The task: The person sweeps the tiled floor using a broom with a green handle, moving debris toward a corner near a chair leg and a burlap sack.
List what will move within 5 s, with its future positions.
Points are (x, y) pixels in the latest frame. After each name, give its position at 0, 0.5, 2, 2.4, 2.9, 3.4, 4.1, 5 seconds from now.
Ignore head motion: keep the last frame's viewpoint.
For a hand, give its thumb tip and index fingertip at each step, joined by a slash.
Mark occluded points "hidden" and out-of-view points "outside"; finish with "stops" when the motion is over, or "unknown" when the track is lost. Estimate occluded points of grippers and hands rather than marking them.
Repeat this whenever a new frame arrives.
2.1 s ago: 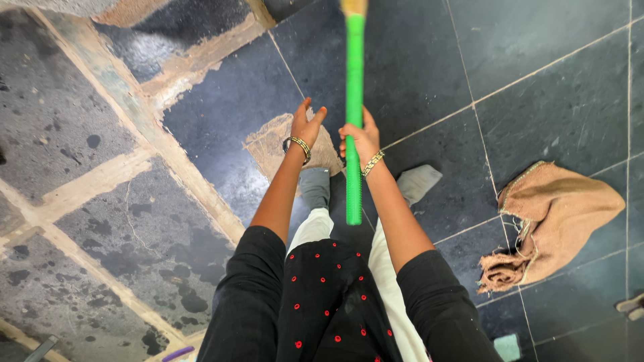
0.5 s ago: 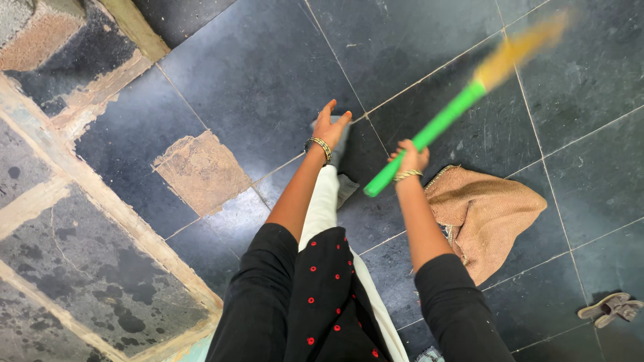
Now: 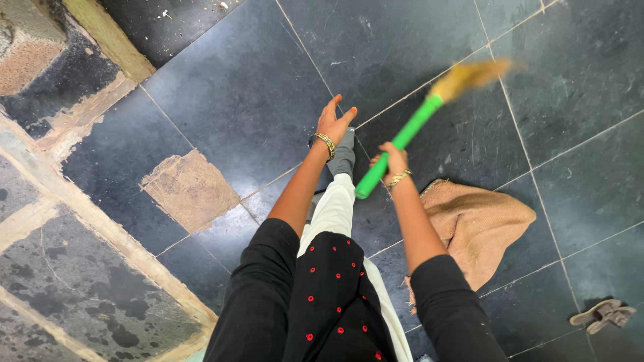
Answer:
grass broom with green handle: (423, 114) (353, 13) outside outside (585, 58) outside (555, 4) outside
left hand: (354, 110)/(337, 95) (357, 76)/(338, 68) (427, 31)/(400, 26) (474, 27)/(443, 21) (509, 40)/(478, 33) (507, 40)/(475, 34) (495, 20)/(465, 15) outside
right hand: (383, 145)/(384, 148) (366, 101)/(367, 79) (447, 53)/(445, 31) (511, 69)/(525, 48) (536, 92)/(537, 94) (531, 52)/(529, 34) (513, 63)/(515, 56) (473, 11)/outside

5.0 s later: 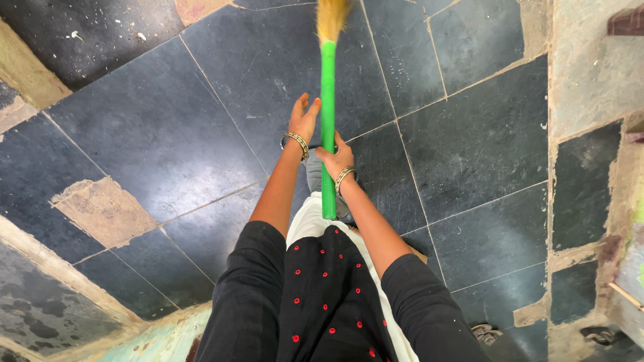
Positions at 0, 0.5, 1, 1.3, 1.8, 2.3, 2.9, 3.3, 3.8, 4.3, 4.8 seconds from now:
grass broom with green handle: (328, 72) (330, 51) (490, 109) (497, 117) (480, 69) (566, 169) (497, 154) (459, 111) (531, 196) (545, 188) (583, 162)
left hand: (318, 101)/(305, 95) (312, 101)/(304, 100) (370, 107)/(353, 98) (410, 106)/(388, 96) (441, 120)/(417, 109) (468, 130)/(443, 117) (450, 141)/(426, 128) (425, 156)/(403, 142) (429, 164)/(408, 150) (464, 173)/(444, 157) (534, 194)/(510, 176)
right hand: (318, 148)/(329, 128) (329, 148)/(339, 120) (424, 152)/(440, 141) (451, 147)/(454, 146) (466, 159)/(475, 128) (508, 187)/(520, 182) (448, 191)/(456, 184) (451, 194)/(460, 165) (471, 213)/(493, 209) (493, 207)/(506, 199) (535, 238)/(558, 214)

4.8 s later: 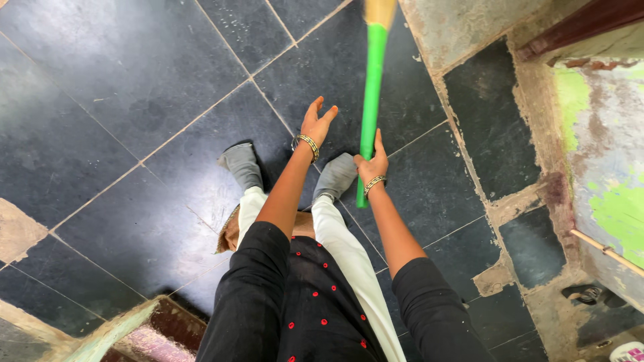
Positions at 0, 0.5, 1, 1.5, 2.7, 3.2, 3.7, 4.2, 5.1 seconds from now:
grass broom with green handle: (374, 60) (462, 150) (404, 104) (433, 148) (476, 137) (439, 100) (440, 109) (362, 85) (305, 9)
left hand: (335, 108)/(320, 98) (361, 116)/(344, 105) (349, 133)/(332, 120) (346, 161)/(332, 145) (472, 176)/(449, 176) (432, 151)/(422, 148) (421, 157)/(402, 145) (346, 135)/(329, 122) (300, 78)/(282, 59)
right hand: (357, 161)/(379, 130) (414, 171)/(425, 168) (388, 179)/(402, 151) (383, 198)/(397, 183) (468, 177)/(458, 171) (478, 170)/(469, 171) (468, 169)/(460, 166) (436, 146)/(430, 145) (370, 100)/(364, 100)

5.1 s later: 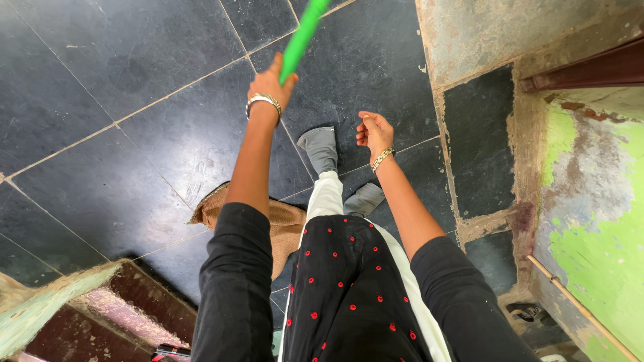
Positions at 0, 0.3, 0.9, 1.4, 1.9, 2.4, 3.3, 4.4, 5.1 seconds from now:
grass broom with green handle: (314, 10) (269, 14) outside outside outside (384, 16) (472, 109) (530, 86) (509, 52)
left hand: (297, 82)/(282, 57) (283, 51)/(255, 33) (289, 41)/(264, 18) (282, 51)/(265, 31) (268, 41)/(238, 24) (354, 93)/(341, 66) (432, 123)/(424, 102) (445, 98)/(439, 82) (459, 19)/outside
right hand: (365, 117)/(360, 116) (353, 92)/(347, 90) (350, 93)/(344, 92) (345, 89)/(339, 88) (339, 85)/(333, 83) (350, 77)/(354, 74) (423, 164)/(429, 161) (480, 100)/(482, 102) (472, 60)/(455, 64)

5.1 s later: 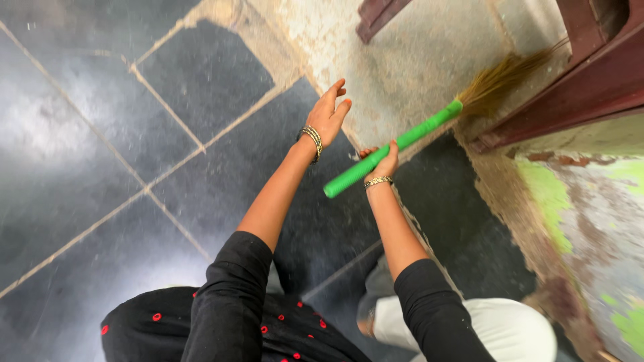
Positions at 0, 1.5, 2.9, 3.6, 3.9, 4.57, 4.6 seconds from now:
grass broom with green handle: (434, 122) (435, 120) (469, 70) (467, 77) (437, 79) (401, 104) (397, 100)
left hand: (346, 101)/(341, 79) (352, 130)/(355, 106) (325, 139)/(341, 120) (325, 139)/(342, 121) (325, 139)/(342, 121) (346, 144)/(346, 119) (346, 144)/(346, 120)
right hand: (396, 139)/(380, 147) (377, 150)/(381, 155) (404, 129)/(428, 118) (404, 127)/(418, 120) (383, 132)/(401, 129) (342, 153)/(354, 152) (339, 153)/(352, 151)

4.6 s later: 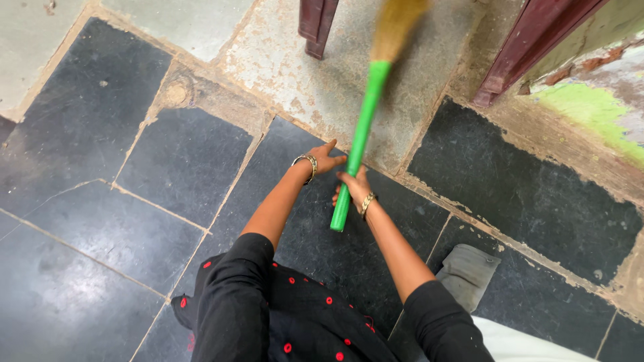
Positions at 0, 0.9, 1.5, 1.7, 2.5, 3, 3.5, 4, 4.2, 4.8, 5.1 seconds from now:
grass broom with green handle: (372, 93) (358, 92) (354, 83) (381, 80) (329, 103) (329, 123) (331, 159) (296, 191) (276, 175) (297, 134) (254, 135)
left hand: (344, 162)/(332, 139) (375, 157)/(366, 147) (350, 149)/(349, 148) (343, 136)/(333, 132) (338, 160)/(331, 156) (333, 174)/(334, 171) (334, 204)/(320, 211) (287, 216)/(294, 233) (280, 213)/(284, 225) (271, 220)/(261, 206) (267, 215)/(249, 198)
right hand: (340, 173)/(353, 165) (367, 190)/(362, 177) (358, 170)/(364, 162) (360, 174)/(367, 166) (319, 180)/(319, 184) (349, 132)/(368, 104) (319, 182)/(325, 168) (289, 207)/(288, 208) (281, 193)/(280, 194) (299, 168)/(303, 140) (282, 178)/(271, 139)

